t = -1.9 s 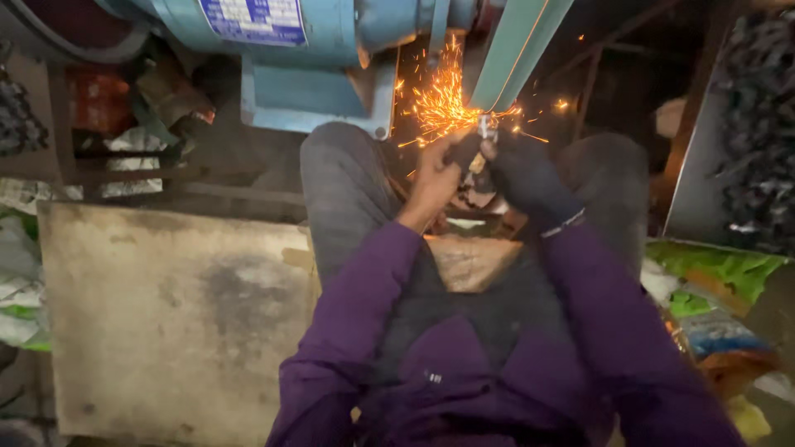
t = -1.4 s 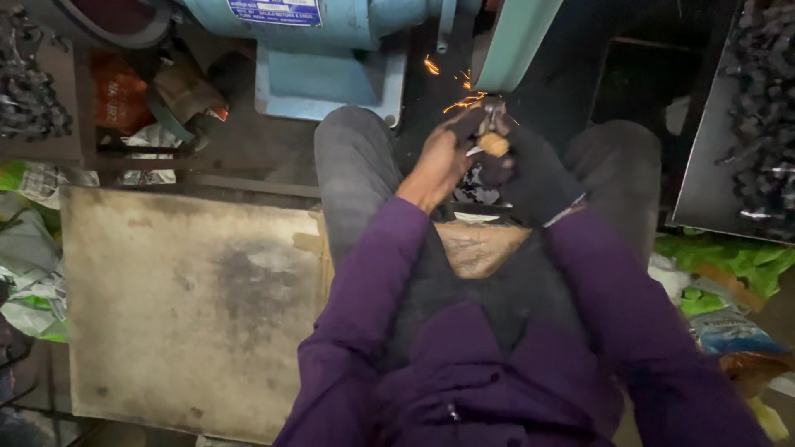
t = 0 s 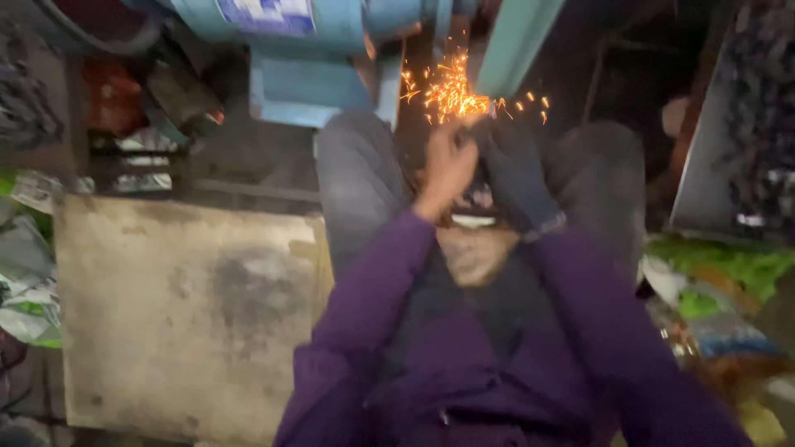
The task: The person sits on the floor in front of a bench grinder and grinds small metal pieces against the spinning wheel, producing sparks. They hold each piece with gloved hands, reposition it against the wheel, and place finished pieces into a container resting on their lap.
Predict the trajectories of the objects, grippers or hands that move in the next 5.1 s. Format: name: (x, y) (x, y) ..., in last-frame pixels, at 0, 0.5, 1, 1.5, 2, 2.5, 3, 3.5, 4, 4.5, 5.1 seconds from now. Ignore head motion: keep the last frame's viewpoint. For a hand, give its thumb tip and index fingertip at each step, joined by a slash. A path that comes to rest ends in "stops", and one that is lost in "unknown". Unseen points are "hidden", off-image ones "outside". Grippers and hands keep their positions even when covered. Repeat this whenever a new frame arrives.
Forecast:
small metal piece: hidden hidden hidden (479, 145) (475, 132) (493, 119) (489, 117) (485, 130) (493, 128) (480, 137) hidden
thin metal rod: hidden (463, 158) hidden hidden hidden hidden hidden hidden hidden (457, 159) (527, 153)
left hand: (467, 135)/(475, 122) (457, 142)/(472, 116) (477, 231)/(491, 212) (470, 146)/(479, 127) (463, 139)/(464, 119) (466, 154)/(470, 126) (469, 128)/(490, 117) (462, 144)/(470, 117) (471, 151)/(480, 117) (462, 134)/(478, 120) (499, 207)/(518, 198)
right hand: (481, 135)/(475, 135) (498, 126)/(496, 120) (703, 95)/(719, 74) (503, 146)/(518, 117) (478, 146)/(467, 151) (489, 141)/(487, 128) (498, 120)/(484, 126) (500, 126)/(487, 130) (487, 151)/(478, 147) (472, 149)/(471, 147) (628, 124)/(630, 114)

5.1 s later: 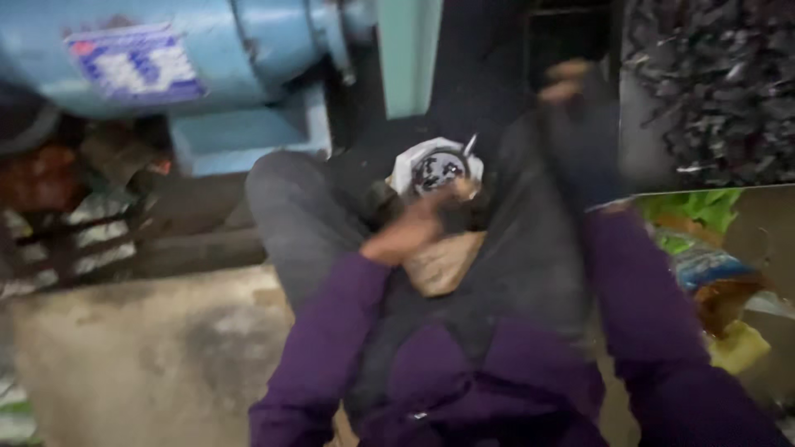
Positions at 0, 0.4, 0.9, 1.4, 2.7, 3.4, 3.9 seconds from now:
small metal piece: hidden (584, 59) (408, 150) (425, 124) (433, 113) (419, 123) (433, 109)
left hand: (455, 206)/(472, 193) (453, 178)/(466, 149) (399, 153)/(391, 131) (412, 149)/(413, 123) (416, 145)/(417, 119) (408, 139)/(413, 125) (414, 152)/(422, 122)
right hand: (555, 104)/(555, 93) (580, 63)/(592, 58) (417, 177)/(412, 173) (428, 141)/(423, 133) (442, 119)/(430, 120) (412, 143)/(408, 141) (444, 103)/(437, 104)

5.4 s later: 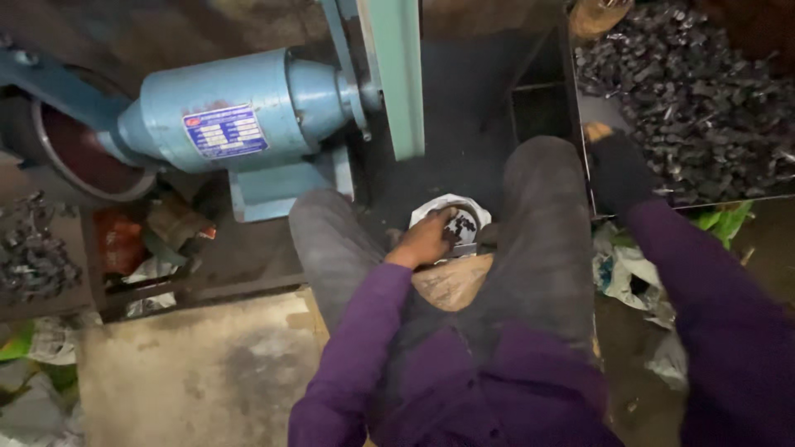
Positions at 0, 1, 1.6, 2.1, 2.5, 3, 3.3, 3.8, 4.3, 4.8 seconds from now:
small metal piece: hidden (413, 182) (421, 169) (424, 171) (426, 174) (423, 184) (435, 165) (423, 168) (421, 194) hidden
thin metal rod: hidden hidden hidden hidden hidden hidden hidden hidden (416, 215) (466, 183)
left hand: (454, 240)/(459, 205) (410, 206)/(400, 176) (414, 197)/(418, 178) (413, 198)/(409, 173) (413, 189)/(423, 169) (414, 199)/(419, 181) (424, 201)/(426, 174) (418, 199)/(419, 177) (408, 194)/(416, 179) (442, 221)/(450, 204)
right hand: (590, 159)/(584, 133) (427, 204)/(422, 189) (428, 180)/(421, 186) (425, 188)/(421, 176) (431, 173)/(423, 181) (429, 194)/(426, 183) (440, 162)/(431, 171) (424, 194)/(421, 195) (420, 201)/(422, 198) (517, 157)/(518, 154)

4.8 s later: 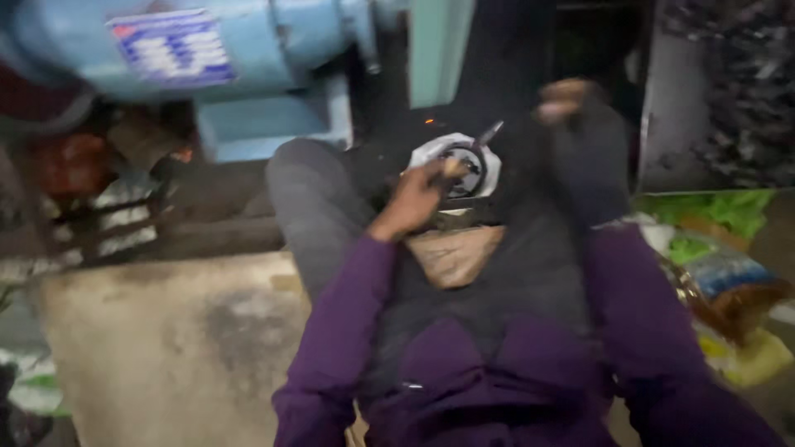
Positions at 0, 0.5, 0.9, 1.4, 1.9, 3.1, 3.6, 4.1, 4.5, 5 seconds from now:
small metal piece: hidden hidden (427, 145) (441, 113) (442, 125) (460, 110) (436, 114) (464, 92) hidden hidden
left hand: (453, 177)/(465, 157) (451, 165)/(463, 145) (418, 152)/(412, 127) (426, 139)/(433, 122) (431, 126)/(443, 116) (442, 148)/(446, 115) (425, 132)/(435, 118) (440, 144)/(449, 115) (477, 238)/(517, 179) (467, 229)/(512, 169)
right hand: (559, 110)/(560, 105) (571, 111)/(578, 94) (442, 159)/(431, 151) (445, 121)/(435, 128) (440, 150)/(436, 145) (471, 119)/(459, 122) (435, 136)/(429, 148) (478, 84)/(466, 89) (576, 115)/(571, 103) (583, 103)/(559, 104)

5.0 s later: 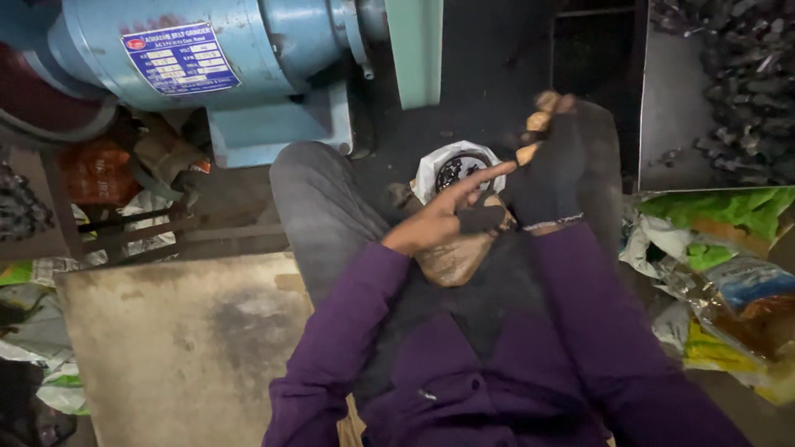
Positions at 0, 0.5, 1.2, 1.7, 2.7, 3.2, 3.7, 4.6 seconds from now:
small metal piece: hidden hidden hidden hidden (442, 147) (432, 141) (445, 119) (434, 146)
left hand: (464, 229)/(507, 169) (481, 217)/(503, 176) (497, 212)/(505, 159) (492, 223)/(503, 162) (427, 147)/(439, 133) (419, 155)/(420, 127) (428, 152)/(430, 125) (424, 149)/(432, 132)
right hand: (575, 102)/(552, 104) (599, 116)/(602, 97) (510, 127)/(518, 105) (523, 121)/(498, 116) (469, 147)/(466, 127) (437, 153)/(430, 158) (444, 138)/(443, 132) (441, 155)/(433, 145)

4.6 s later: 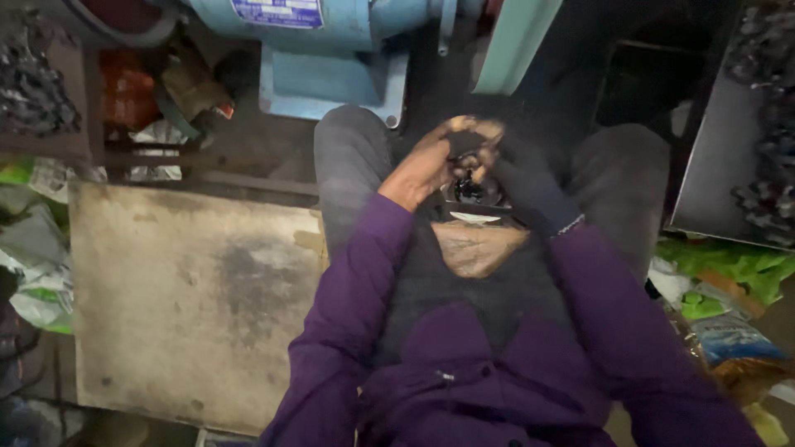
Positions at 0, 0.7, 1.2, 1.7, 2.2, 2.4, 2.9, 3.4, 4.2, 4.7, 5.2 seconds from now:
small metal piece: (479, 139) (493, 116) (480, 136) (568, 132) hidden hidden hidden hidden hidden hidden hidden
small metal piece: hidden hidden hidden hidden hidden hidden hidden (460, 136) (493, 111) (491, 133) (491, 116)
thin metal rod: hidden hidden (459, 159) hidden hidden hidden hidden hidden hidden (475, 152) (477, 152)
left hand: (467, 140)/(478, 125) (479, 139)/(486, 120) (466, 128)/(481, 120) (521, 163)/(535, 131) (481, 247)/(508, 199) (490, 256)/(529, 211) (494, 247)/(543, 226) (453, 129)/(457, 119) (466, 139)/(477, 118) (477, 125)/(493, 119) (474, 142)/(486, 116)
right hand: (489, 149)/(482, 137) (487, 138)/(479, 143) (478, 151)/(480, 149) (575, 142)/(580, 124) (598, 205)/(615, 183) (712, 134)/(725, 109) (706, 147)/(715, 154) (478, 141)/(479, 117) (494, 119)/(482, 126) (493, 139)/(478, 149) (500, 136)/(497, 126)

